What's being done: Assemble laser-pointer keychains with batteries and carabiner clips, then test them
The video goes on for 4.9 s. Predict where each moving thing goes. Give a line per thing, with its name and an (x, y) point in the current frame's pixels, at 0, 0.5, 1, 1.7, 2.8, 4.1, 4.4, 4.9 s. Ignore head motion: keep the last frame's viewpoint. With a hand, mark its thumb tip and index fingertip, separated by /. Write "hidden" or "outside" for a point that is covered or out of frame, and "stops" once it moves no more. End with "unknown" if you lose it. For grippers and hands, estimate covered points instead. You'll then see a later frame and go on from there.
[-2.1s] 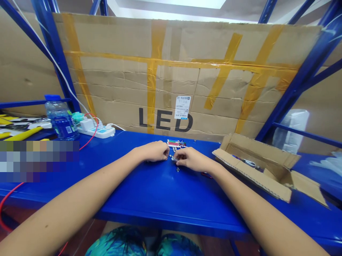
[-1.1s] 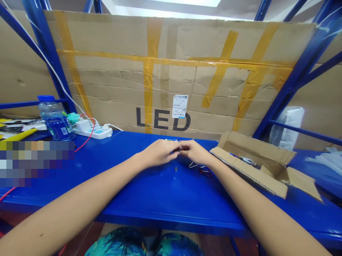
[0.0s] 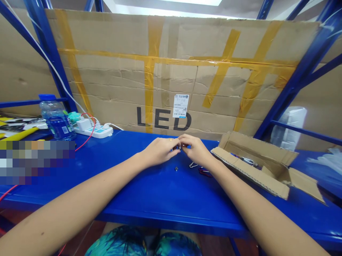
left hand: (178, 151)/(178, 148) (178, 149)/(178, 147) (179, 149)/(178, 148) (180, 149)/(179, 148) (174, 144)/(175, 144) (178, 147)/(181, 145) (175, 145)/(178, 142) (170, 156)/(170, 158)
right hand: (183, 147)/(178, 151) (184, 146)/(177, 147) (184, 144)/(176, 147) (183, 144)/(176, 144) (180, 143)/(181, 144) (180, 150)/(176, 150) (179, 150)/(177, 147) (179, 152)/(178, 150)

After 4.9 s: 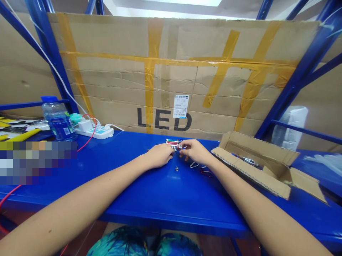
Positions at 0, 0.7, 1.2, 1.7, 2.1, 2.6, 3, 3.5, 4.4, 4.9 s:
silver laser pointer: (181, 147) (180, 147) (176, 145) (173, 142) (176, 144) (177, 144) (177, 146) (178, 144) stops
small metal end cap with ring: (177, 169) (177, 169) (177, 169) (179, 155) (181, 144) stops
left hand: (171, 156)/(171, 158) (177, 147)/(180, 146) (175, 142)/(176, 142) (176, 142)/(177, 141) (179, 146)/(181, 147) (177, 145)/(178, 147) (177, 146)/(178, 149) (177, 144)/(177, 149) (178, 146)/(178, 149) (179, 144)/(180, 146)
right hand: (180, 153)/(178, 150) (178, 152)/(177, 151) (177, 152)/(180, 154) (180, 158)/(180, 160) (183, 142)/(182, 144) (179, 144)/(181, 146) (177, 146)/(182, 149) (178, 145)/(182, 145) stops

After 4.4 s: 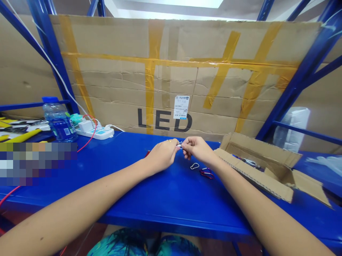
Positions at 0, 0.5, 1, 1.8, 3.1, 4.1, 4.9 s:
right hand: (178, 145)/(183, 148) (180, 145)/(184, 148) (180, 149)/(184, 152) (179, 148)/(184, 150) (182, 146)/(186, 153) (185, 149)/(185, 155) (181, 145)/(183, 152)

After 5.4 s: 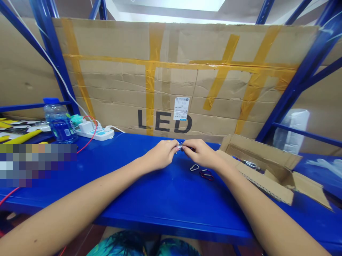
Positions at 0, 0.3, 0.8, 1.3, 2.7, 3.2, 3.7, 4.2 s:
silver laser pointer: (177, 147) (178, 147) (178, 148) (177, 147) (171, 142) (170, 143) (173, 145) (173, 149)
silver carabiner clip: (194, 168) (194, 168) (194, 168) (194, 168) (194, 168) (181, 165) (182, 146) (180, 149)
left hand: (178, 148)/(178, 152) (177, 150)/(178, 153) (177, 148)/(178, 151) (177, 148)/(178, 151) (170, 144)/(175, 142) (171, 144)/(175, 142) (174, 147)/(179, 145) (177, 151)/(177, 153)
right hand: (184, 147)/(187, 155) (182, 148)/(184, 155) (182, 147)/(185, 155) (181, 149)/(183, 153) (191, 162)/(199, 165) (186, 168)/(184, 169) (184, 148)/(185, 148) (178, 147)/(183, 149)

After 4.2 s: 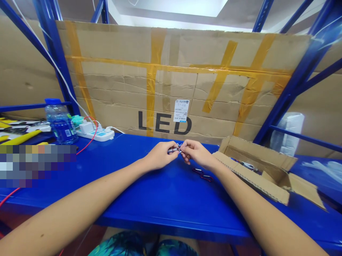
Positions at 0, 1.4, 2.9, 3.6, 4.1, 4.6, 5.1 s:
silver laser pointer: (174, 150) (175, 148) (175, 141) (175, 143) (177, 148) stops
silver carabiner clip: (181, 150) (183, 148) (188, 144) (185, 146) hidden hidden hidden
left hand: (178, 152)/(177, 154) (179, 152)/(178, 149) (172, 142)/(171, 140) (172, 144)/(172, 142) (178, 150)/(179, 148) (175, 139)/(177, 142) (165, 128)/(175, 139)
right hand: (179, 148)/(183, 150) (182, 149)/(186, 152) (185, 142)/(188, 145) (185, 146)/(182, 146) (180, 151)/(182, 156) stops

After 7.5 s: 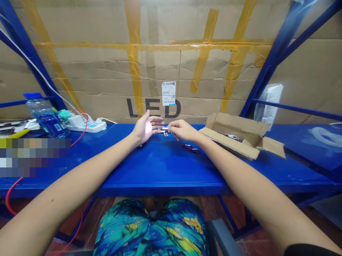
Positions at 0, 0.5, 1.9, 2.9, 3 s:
silver laser pointer: (165, 128) (165, 127) (165, 128) (163, 119) (163, 120)
left hand: (150, 108)/(163, 120) (148, 108)/(162, 119) (158, 113)/(163, 121) (160, 118)/(161, 120) (159, 119)/(160, 120)
right hand: (169, 129)/(170, 134) (169, 127)/(170, 133) (170, 128)/(170, 133) (171, 118)/(166, 120) (168, 120)/(166, 121)

